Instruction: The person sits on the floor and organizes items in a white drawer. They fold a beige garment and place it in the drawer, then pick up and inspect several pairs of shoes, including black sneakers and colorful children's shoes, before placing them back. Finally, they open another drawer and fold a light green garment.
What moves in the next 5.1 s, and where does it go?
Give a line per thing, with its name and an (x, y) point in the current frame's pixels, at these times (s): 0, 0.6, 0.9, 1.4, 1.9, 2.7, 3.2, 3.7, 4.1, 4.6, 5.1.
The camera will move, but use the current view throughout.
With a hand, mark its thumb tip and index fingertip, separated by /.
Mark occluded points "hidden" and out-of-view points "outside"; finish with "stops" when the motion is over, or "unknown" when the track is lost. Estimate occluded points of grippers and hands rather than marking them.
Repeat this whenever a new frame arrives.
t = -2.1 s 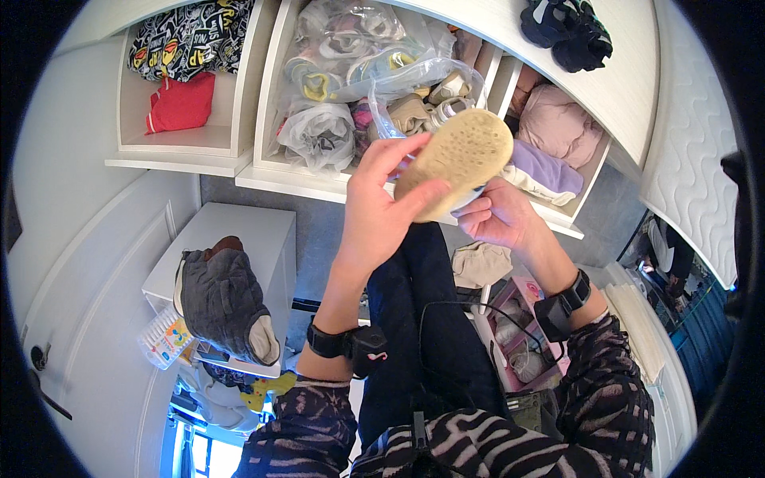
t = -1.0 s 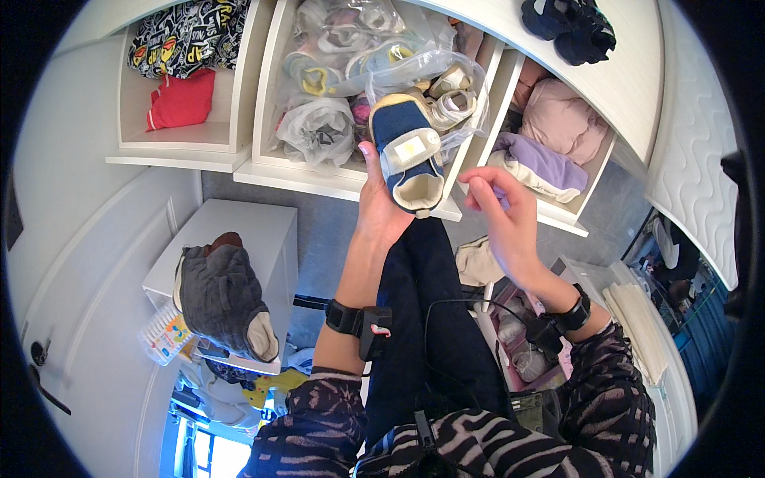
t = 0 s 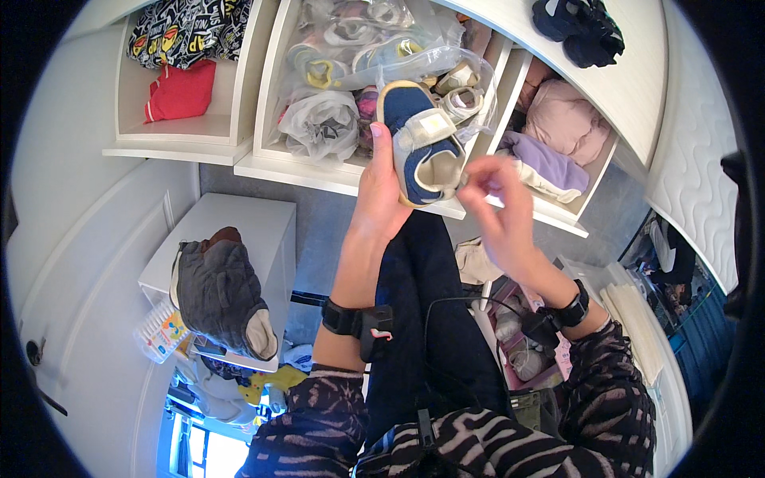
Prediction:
navy toddler shoe with tan sole: (421, 143) (430, 182) (403, 176) (429, 191) (446, 183) (467, 162) (470, 169) (397, 161) (361, 150) (344, 169) (321, 225)
left hand: (366, 126)/(425, 121) (401, 161)/(423, 155) (357, 139)/(384, 128) (392, 165)/(409, 159) (411, 156)/(434, 146) (476, 207)/(438, 147) (472, 203)/(451, 154) (370, 164)/(390, 161) (327, 157)/(370, 142) (311, 183)/(346, 162) (297, 240)/(320, 219)
right hand: (455, 196)/(469, 164) (446, 179)/(433, 153) (448, 173)/(441, 157) (481, 148)/(442, 164) (459, 195)/(453, 132) (482, 165)/(491, 122) (488, 145)/(478, 136) (446, 92)/(440, 92) (431, 86)/(429, 77) (434, 91)/(438, 78) (476, 92)/(488, 91)

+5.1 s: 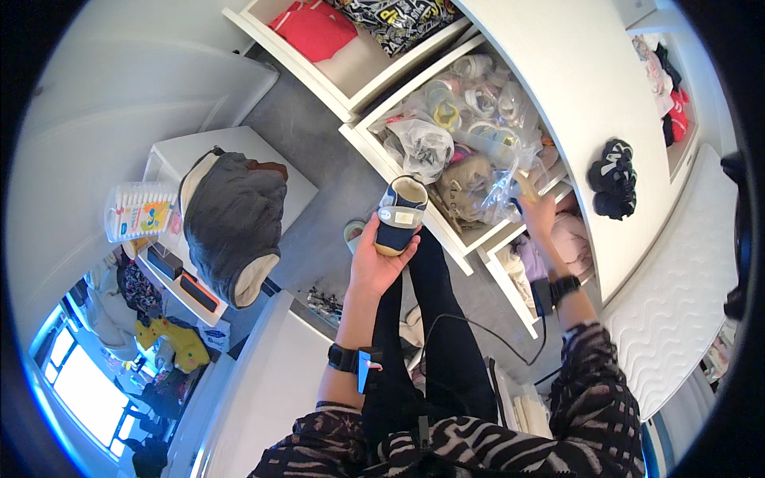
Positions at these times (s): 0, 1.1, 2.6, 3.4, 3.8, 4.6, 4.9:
navy toddler shoe with tan sole: (400, 215) (191, 349) hidden hidden hidden hidden hidden
navy toddler shoe with tan sole: (524, 194) (182, 343) hidden hidden hidden hidden hidden
translucent plastic shopping bag: (480, 191) (480, 191) (495, 186) (481, 190) stops
left hand: (374, 214)/(400, 211) (182, 364)/(184, 345) (474, 204)/(471, 203) (465, 236)/(462, 232) (463, 235)/(460, 234) (461, 236)/(457, 236) (465, 230)/(462, 231)
right hand: (529, 194)/(535, 198) (274, 332)/(276, 345) (502, 187)/(494, 186) (509, 178)/(506, 176) (510, 194)/(506, 190) (517, 191)/(519, 187) (510, 184)/(504, 175)

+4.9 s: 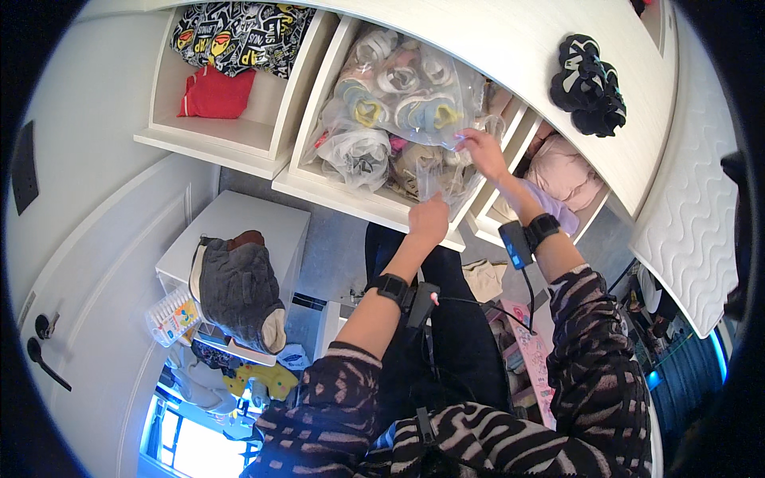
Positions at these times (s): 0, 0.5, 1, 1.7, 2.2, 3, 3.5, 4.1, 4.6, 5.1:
light blue and yellow sneaker: (428, 115) (431, 112) (468, 131) (549, 201) (549, 230) (580, 218) (525, 147) (432, 103) stops
translucent plastic shopping bag: (438, 170) (450, 180) (450, 180) (450, 180) (450, 180) (450, 180) (450, 180) (450, 180) (437, 161) (423, 166)
left hand: (438, 211)/(436, 212) (418, 137)/(410, 139) (417, 128)/(416, 136) (465, 119)/(530, 149) (499, 155)/(555, 190) (510, 294)/(519, 165) (372, 179)/(387, 170) (435, 197)/(422, 191) (466, 168)/(466, 162) (453, 175)/(452, 162)
right hand: (465, 144)/(457, 136) (445, 123)/(444, 117) (500, 127)/(505, 123) (586, 197)/(563, 178) (609, 199)/(588, 196) (584, 229)/(584, 211) (544, 152)/(538, 154) (463, 103)/(461, 104) (457, 154)/(459, 149) (432, 156)/(432, 147)

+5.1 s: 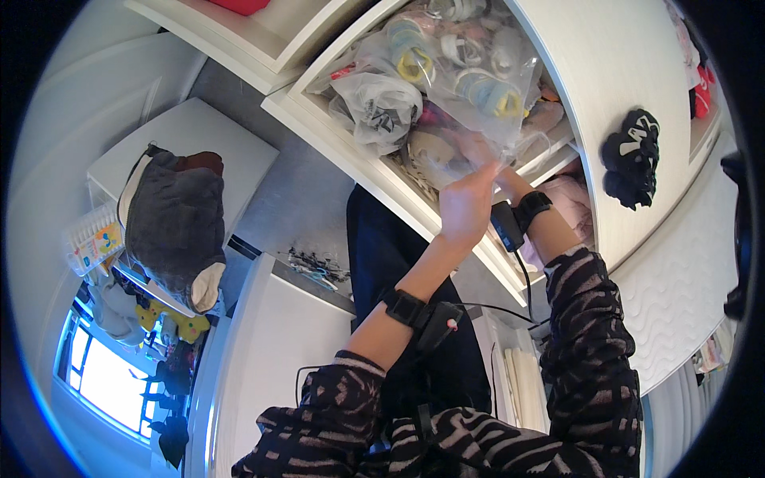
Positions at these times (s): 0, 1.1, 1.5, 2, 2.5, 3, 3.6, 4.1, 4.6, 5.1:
pink and purple sneaker: (433, 117) (595, 252) (593, 236) (654, 338) (645, 364) (584, 348) (535, 265) (560, 277) (602, 288) (663, 320)
translucent plastic shopping bag: (464, 153) (689, 309) stops
left hand: (492, 178)/(497, 163) (581, 181)/(580, 179) (606, 182)/(591, 162) (635, 319)/(642, 232) (645, 279)/(630, 234) (587, 199)/(580, 231) (556, 168)/(556, 198) (549, 165)/(553, 201) (584, 270)/(597, 201) (597, 230)/(588, 161)
right hand: (447, 141)/(449, 132) (583, 240)/(558, 252) (581, 262)/(553, 264) (623, 342)/(627, 311) (631, 341)/(619, 319) (612, 325)/(591, 302) (642, 282)/(613, 270) (605, 245)/(565, 250) (610, 234)/(585, 237) (638, 305)/(624, 281)

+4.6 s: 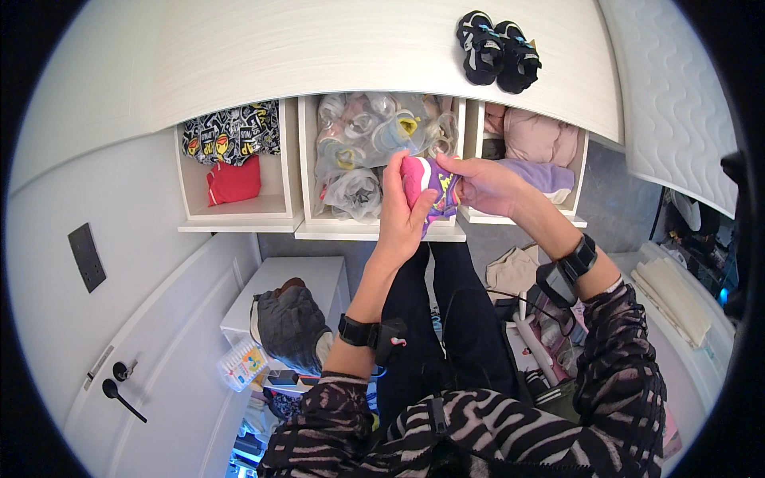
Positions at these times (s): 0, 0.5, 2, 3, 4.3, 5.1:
pink and purple sneaker: (430, 189) (422, 173) (404, 207) (407, 220) (385, 248) (404, 247)
translucent plastic shopping bag: (393, 159) (393, 159) (393, 159) (393, 159) (393, 159) (374, 189)
left hand: (431, 188)/(404, 153) (379, 179)/(369, 153) (393, 231)/(368, 166) (379, 216)/(366, 188) (359, 236)/(362, 234) (429, 223)/(422, 199)
right hand: (440, 151)/(428, 170) (461, 168)/(441, 170) (449, 190)/(425, 155) (457, 220)/(451, 169) (446, 157)/(449, 159) (422, 166)/(413, 157)

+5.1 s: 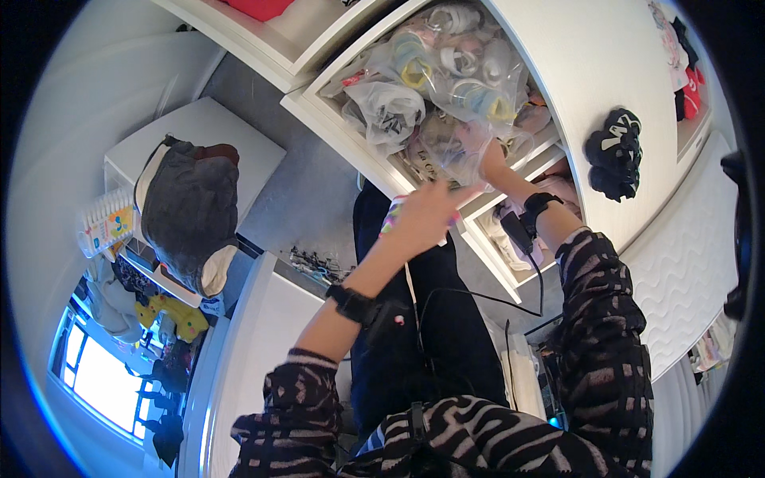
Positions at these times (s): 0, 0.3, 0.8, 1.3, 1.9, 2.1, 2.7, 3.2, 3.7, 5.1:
pink and purple sneaker: (403, 215) (387, 184) (384, 191) (378, 193) (377, 186) (392, 184) (417, 187) (258, 238) hidden hidden
pink and purple sneaker: hidden hidden hidden hidden (420, 136) (436, 133) (509, 219) (451, 229) (287, 290) hidden
translucent plastic shopping bag: (460, 146) (474, 150) (485, 144) (456, 139) (455, 151) (464, 157) (463, 152) (463, 152) (463, 152) (479, 161)
left hand: (449, 215)/(467, 189) (432, 176)/(441, 159) (425, 191)/(434, 181) (422, 194)/(431, 181) (419, 191)/(426, 176) (430, 191)/(436, 177) (419, 150)/(410, 140) (223, 257)/(239, 238) (232, 332)/(238, 305) (454, 159)/(450, 153)
right hand: (464, 146)/(462, 132) (485, 156)/(481, 148) (450, 157)/(450, 155) (430, 142)/(430, 139) (439, 144)/(438, 138) (452, 149)/(456, 139) (517, 246)/(512, 229) (464, 247)/(448, 237) (303, 308)/(302, 289) (516, 178)/(520, 168)

